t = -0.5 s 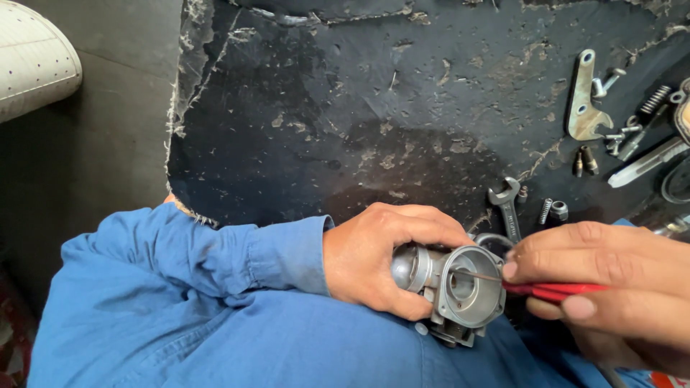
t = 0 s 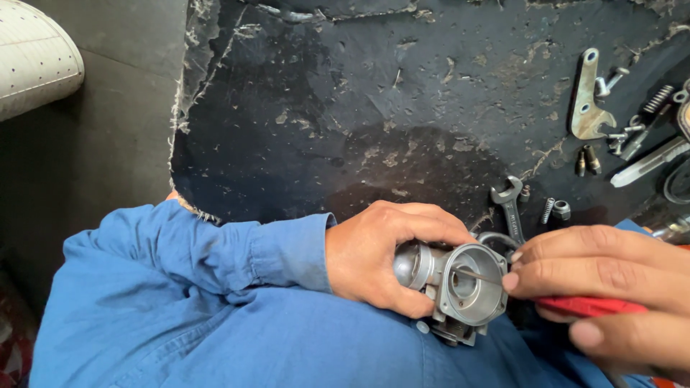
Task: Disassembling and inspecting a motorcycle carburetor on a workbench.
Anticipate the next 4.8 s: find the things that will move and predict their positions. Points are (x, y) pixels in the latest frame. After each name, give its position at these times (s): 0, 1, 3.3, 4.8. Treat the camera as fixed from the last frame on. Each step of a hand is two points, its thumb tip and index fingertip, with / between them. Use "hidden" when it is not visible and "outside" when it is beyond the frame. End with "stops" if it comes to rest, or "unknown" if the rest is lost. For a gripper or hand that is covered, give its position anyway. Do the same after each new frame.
silver carburetor body with attached hose: (460, 287) (466, 277) (467, 274) (454, 294)
small red-handled file: (544, 300) (556, 278) hidden hidden
left hand: (425, 309)/(467, 253) (429, 302)/(470, 245) (433, 294)/(481, 244) (429, 328)/(461, 236)
right hand: (555, 326)/(578, 320) (600, 275)/(536, 258) unknown

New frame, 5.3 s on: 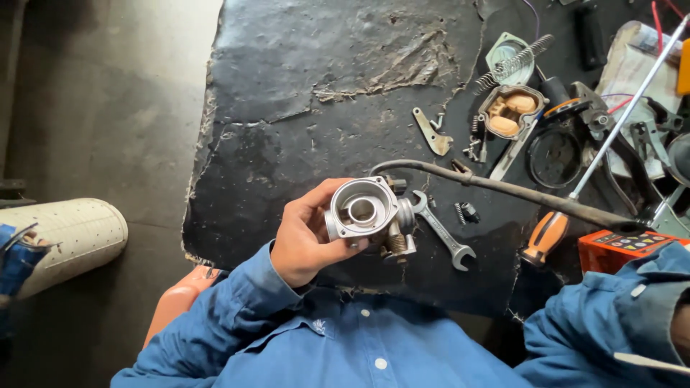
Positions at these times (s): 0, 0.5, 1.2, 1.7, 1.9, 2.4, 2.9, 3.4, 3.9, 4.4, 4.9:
silver carburetor body with attached hose: (369, 216) (396, 210) (394, 205) (400, 209) (400, 210) (399, 209) (399, 207) (398, 204) (396, 205) (400, 206) (419, 223)
small red-handled file: hidden (580, 285) (469, 245) (476, 248) (477, 250) (471, 247) (479, 258) (469, 239) (467, 245) (466, 242) (477, 253)
left hand: (362, 243)/(364, 186) (392, 235)/(388, 180) (395, 230)/(388, 180) (395, 233)/(391, 180) (395, 234)/(391, 179) (395, 233)/(391, 179) (395, 231)/(391, 177) (396, 230)/(391, 174) (393, 231)/(391, 177) (394, 232)/(393, 177) (411, 251)/(416, 207)

